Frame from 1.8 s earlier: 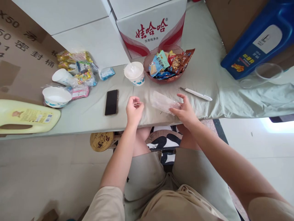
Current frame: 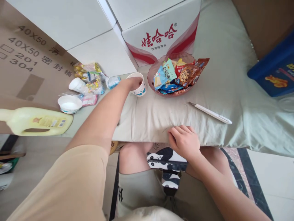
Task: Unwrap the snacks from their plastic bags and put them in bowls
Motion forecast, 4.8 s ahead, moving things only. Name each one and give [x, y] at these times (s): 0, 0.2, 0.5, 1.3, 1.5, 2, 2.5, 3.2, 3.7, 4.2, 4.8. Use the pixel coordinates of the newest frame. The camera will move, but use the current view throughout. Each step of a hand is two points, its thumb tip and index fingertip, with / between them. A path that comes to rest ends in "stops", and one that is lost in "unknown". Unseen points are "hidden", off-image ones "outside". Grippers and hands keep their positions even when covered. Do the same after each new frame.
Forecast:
blue snack packets: [113, 82] [113, 82] [113, 82] [114, 86] [156, 127] [162, 129] [162, 126] [159, 121] [165, 120] [170, 123] [166, 124]
clear plastic wrap: [113, 82] [113, 82] [113, 82] [116, 85] [157, 124] [163, 127] [162, 123] [160, 118] [166, 118] [170, 121] [157, 122]
white utility knife: [211, 114] [211, 114] [211, 114] [211, 114] [211, 114] [211, 114] [211, 114] [213, 113] [177, 119] [213, 118] [221, 102]
right hand: [171, 132]/[170, 135] [170, 132]/[170, 136] [169, 133]/[170, 136] [169, 133]/[169, 136] [171, 134]/[170, 132] [171, 133]/[167, 126] [172, 133]/[167, 126] [191, 125]/[189, 115] [177, 129]/[178, 131] [212, 136]/[210, 128] [176, 129]/[168, 116]

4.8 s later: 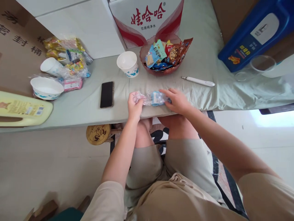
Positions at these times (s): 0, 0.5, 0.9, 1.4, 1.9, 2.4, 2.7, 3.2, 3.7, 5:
blue snack packets: [158, 98] [155, 100] [155, 100] [154, 100] [159, 96] [161, 54] [156, 60] [158, 61] stops
clear plastic wrap: [150, 98] [158, 99] [154, 100] [153, 108] [152, 104] [157, 100] [157, 101] [159, 101] [148, 102] [155, 96]
left hand: [142, 97]/[140, 92] [141, 101]/[138, 93] [138, 109]/[140, 110] [145, 106]/[149, 98] [139, 96]/[143, 97] [140, 98]/[143, 98] [140, 98]/[144, 98] [140, 98]/[143, 98] [135, 88]/[136, 85] [139, 109]/[143, 107]
right hand: [166, 101]/[159, 91] [178, 96]/[172, 87] [170, 104]/[169, 106] [161, 107]/[159, 100] [161, 101]/[154, 94] [167, 61]/[161, 55] [156, 55]/[153, 50] [157, 65]/[151, 57] [167, 110]/[161, 102] [179, 113]/[176, 108]

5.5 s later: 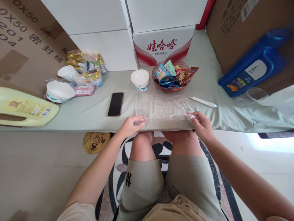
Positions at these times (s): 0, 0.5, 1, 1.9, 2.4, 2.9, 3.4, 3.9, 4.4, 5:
clear plastic wrap: [165, 112] [168, 113] [167, 116] [164, 114] [163, 116] [161, 113] [165, 115] [156, 122] [159, 118] [162, 119]
left hand: [145, 123]/[146, 124] [146, 110]/[147, 113] [148, 113]/[148, 115] [143, 108]/[142, 111] [142, 109]/[141, 112] [140, 110]/[139, 112] [146, 109]/[145, 105] [144, 103]/[143, 99] [157, 117]/[158, 116] [157, 121]/[156, 117]
right hand: [191, 118]/[189, 118] [191, 106]/[191, 107] [186, 115]/[189, 102] [183, 114]/[182, 102] [182, 109]/[180, 105] [181, 105]/[181, 102] [188, 121]/[179, 108] [161, 127]/[165, 129] [167, 120]/[166, 119] [170, 123]/[166, 118]

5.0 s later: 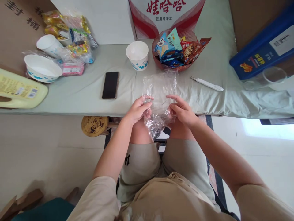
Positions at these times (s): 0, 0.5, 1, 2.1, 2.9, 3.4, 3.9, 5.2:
clear plastic wrap: [160, 102] [162, 109] [164, 104] [164, 103] [152, 97] hidden hidden hidden
yellow snack packets: [78, 50] [78, 50] [78, 50] [78, 50] [78, 50] [78, 50] [78, 50] [84, 62]
clear plastic wrap: [78, 53] [78, 53] [78, 53] [78, 53] [78, 53] [78, 53] [78, 53] [82, 63]
left hand: [154, 104]/[153, 100] [155, 101]/[151, 109] [160, 107]/[157, 98] [152, 106]/[148, 98] [151, 90]/[149, 90] [138, 62]/[139, 61] [149, 61]/[147, 61] [85, 71]/[84, 64]
right hand: [168, 107]/[164, 101] [172, 101]/[174, 106] [171, 99]/[177, 84] [172, 104]/[177, 96] [177, 98]/[177, 96] [178, 97]/[175, 99] [177, 98]/[175, 100] [173, 100]/[174, 102]

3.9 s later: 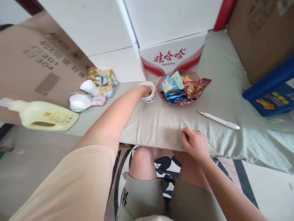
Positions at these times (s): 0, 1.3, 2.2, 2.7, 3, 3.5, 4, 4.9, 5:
yellow snack packets: [106, 90] [108, 97] [150, 124] [161, 126] [160, 130] [170, 146] [168, 131] [169, 142] [171, 143]
clear plastic wrap: [106, 90] [107, 98] [164, 131] [162, 129] [161, 136] [165, 158] [172, 147] stops
left hand: [156, 96]/[155, 96] [107, 103]/[108, 98] [143, 115]/[149, 112] [166, 123]/[166, 115] [162, 129]/[168, 123] [170, 138]/[179, 139] [172, 127]/[175, 125] [180, 139]/[177, 134] [181, 142]/[178, 136]
right hand: [184, 134]/[182, 135] [180, 135]/[181, 138] [165, 145]/[168, 122] [170, 134]/[167, 131] [173, 127]/[175, 124] [175, 127]/[176, 127] [174, 133]/[168, 124] [173, 160]/[170, 158] [173, 156]/[171, 156]

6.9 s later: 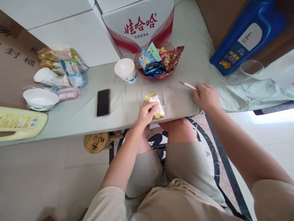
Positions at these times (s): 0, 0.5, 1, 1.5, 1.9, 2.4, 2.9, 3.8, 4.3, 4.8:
white utility knife: [192, 87] [163, 110] [179, 119] [189, 94] [190, 97] stops
yellow snack packets: [155, 106] [153, 105] [149, 104] [149, 103] [148, 106] [148, 109] [148, 109] [145, 109] [145, 107] [147, 101]
clear plastic wrap: [156, 106] [153, 104] [152, 101] [150, 99] [147, 101] [149, 100] [148, 108] [147, 116] [150, 119] [148, 119]
left hand: [158, 106]/[158, 105] [158, 105]/[147, 97] [154, 104]/[144, 97] [147, 108]/[135, 97] [140, 99]/[137, 95] [136, 106]/[131, 98] [135, 122]/[136, 119] [135, 120]/[138, 123] [132, 123]/[136, 127] [134, 112]/[137, 107]
right hand: [192, 90]/[191, 91] [162, 112]/[161, 115] [179, 122]/[178, 123] [188, 97]/[186, 90] [158, 105]/[153, 101] [168, 107]/[165, 96] [174, 119]/[169, 114] [153, 113]/[145, 100] [152, 112]/[150, 103] [152, 108]/[153, 104]

